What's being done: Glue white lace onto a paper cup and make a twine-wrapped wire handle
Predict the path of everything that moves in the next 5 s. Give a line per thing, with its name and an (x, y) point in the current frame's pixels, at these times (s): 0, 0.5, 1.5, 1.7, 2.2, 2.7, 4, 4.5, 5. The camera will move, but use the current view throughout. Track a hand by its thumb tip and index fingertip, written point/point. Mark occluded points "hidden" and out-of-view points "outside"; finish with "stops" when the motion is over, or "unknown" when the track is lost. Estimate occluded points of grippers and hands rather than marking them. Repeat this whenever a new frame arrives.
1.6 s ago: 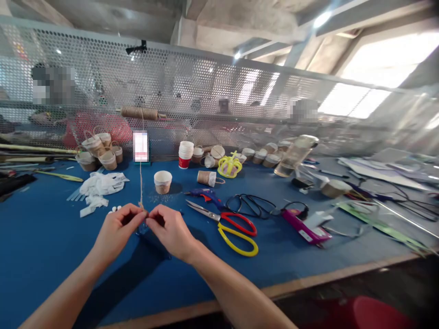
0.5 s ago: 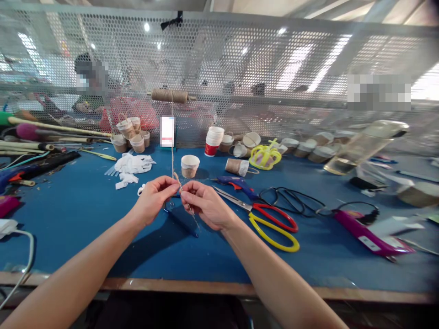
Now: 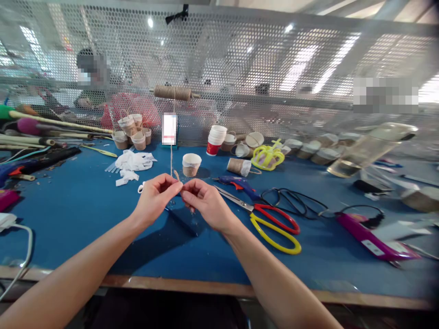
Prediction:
twine-wrapped twisted wire: (185, 196) (189, 197) (187, 201) (189, 207) (185, 204) (184, 198) stops
right hand: (180, 192)/(184, 193) (183, 192)/(186, 197) (182, 192)/(184, 198) (184, 196)/(185, 200) (179, 192)/(183, 197) (186, 179)/(186, 189) (215, 137)/(217, 133) (215, 137)/(217, 133) unknown

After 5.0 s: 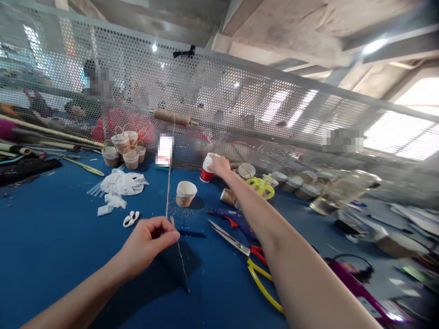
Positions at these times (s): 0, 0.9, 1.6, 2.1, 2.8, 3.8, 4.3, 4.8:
twine-wrapped twisted wire: (180, 251) (180, 256) (179, 244) (182, 238) (185, 259) (181, 247) (183, 250) (182, 244)

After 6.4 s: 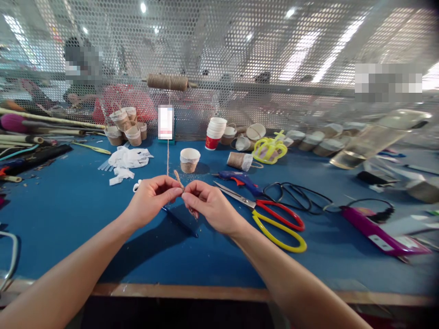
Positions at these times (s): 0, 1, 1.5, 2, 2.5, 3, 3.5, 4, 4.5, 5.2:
twine-wrapped twisted wire: (185, 194) (183, 197) (185, 203) (183, 197) (183, 197) (187, 203) (184, 195) (183, 198) (184, 198) (186, 201)

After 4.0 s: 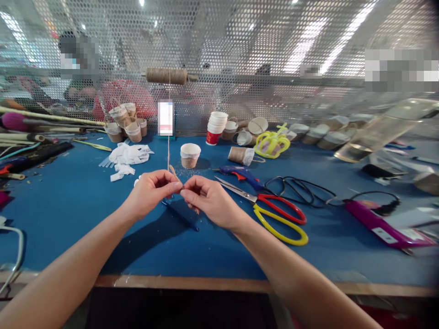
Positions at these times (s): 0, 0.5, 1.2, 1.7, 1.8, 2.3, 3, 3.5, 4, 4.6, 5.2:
twine-wrapped twisted wire: (183, 192) (185, 192) (186, 195) (184, 188) (184, 191) (184, 186) (184, 193) (185, 194) (184, 194) (184, 194) (203, 274)
spool of jute twine: (167, 76) (167, 76) (167, 76) (167, 76) (167, 76) (167, 76) (167, 76) (167, 76) (167, 76) (167, 76) (169, 63)
left hand: (183, 184)/(178, 189) (182, 184)/(178, 188) (182, 184)/(178, 188) (183, 183)/(178, 188) (183, 184)/(177, 189) (184, 186)/(182, 184) (185, 186)/(180, 188) (184, 186)/(180, 188) (184, 186)/(179, 191) (184, 184)/(181, 188) (218, 266)/(203, 266)
right hand: (180, 191)/(186, 196) (181, 194)/(186, 199) (181, 191)/(187, 197) (182, 189)/(185, 196) (181, 191)/(184, 198) (182, 188)/(186, 192) (178, 194)/(186, 200) (180, 194)/(186, 200) (180, 196)/(183, 201) (181, 190)/(185, 193) (185, 208)/(178, 211)

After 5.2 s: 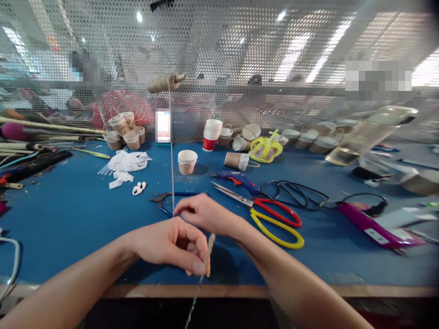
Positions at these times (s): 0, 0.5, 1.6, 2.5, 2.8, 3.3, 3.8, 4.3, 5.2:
twine-wrapped twisted wire: (201, 278) (188, 215) (185, 218) (182, 211) (183, 213) (184, 213) (179, 205) (136, 169) (183, 222)
spool of jute twine: (165, 83) (163, 93) stops
left hand: (214, 269)/(201, 270) (191, 202)/(182, 206) (187, 206)/(183, 211) (182, 202)/(181, 207) (186, 201)/(180, 210) (185, 207)/(180, 212) (178, 188)/(173, 194) (134, 151)/(132, 157) (186, 207)/(181, 213)
right hand: (183, 214)/(176, 217) (188, 189)/(181, 186) (182, 190)/(190, 199) (180, 192)/(187, 199) (179, 194)/(188, 199) (179, 195)/(187, 202) (180, 197)/(173, 185) (178, 203)/(174, 208) (183, 194)/(186, 200)

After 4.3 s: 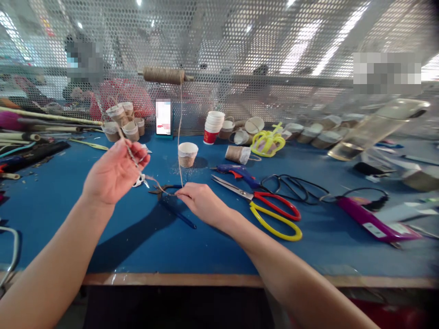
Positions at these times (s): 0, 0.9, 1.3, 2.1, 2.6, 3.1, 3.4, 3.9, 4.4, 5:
twine-wrapped twisted wire: (134, 159) (182, 213) (182, 210) (179, 203) (179, 202) (181, 205) (182, 206) (181, 204) stops
left hand: (132, 140)/(130, 147) (186, 199)/(181, 205) (183, 195)/(178, 203) (186, 195)/(178, 200) (184, 192)/(179, 199) (188, 194)/(178, 201) (183, 197)/(181, 202) (186, 191)/(178, 200) stops
right hand: (178, 195)/(173, 200) (183, 185)/(186, 192) (181, 183)/(186, 190) (180, 182)/(185, 189) (181, 180)/(188, 188) (180, 184)/(185, 190) (180, 183)/(187, 191) (180, 183)/(188, 192) (179, 181)/(188, 190) (179, 181)/(192, 191)

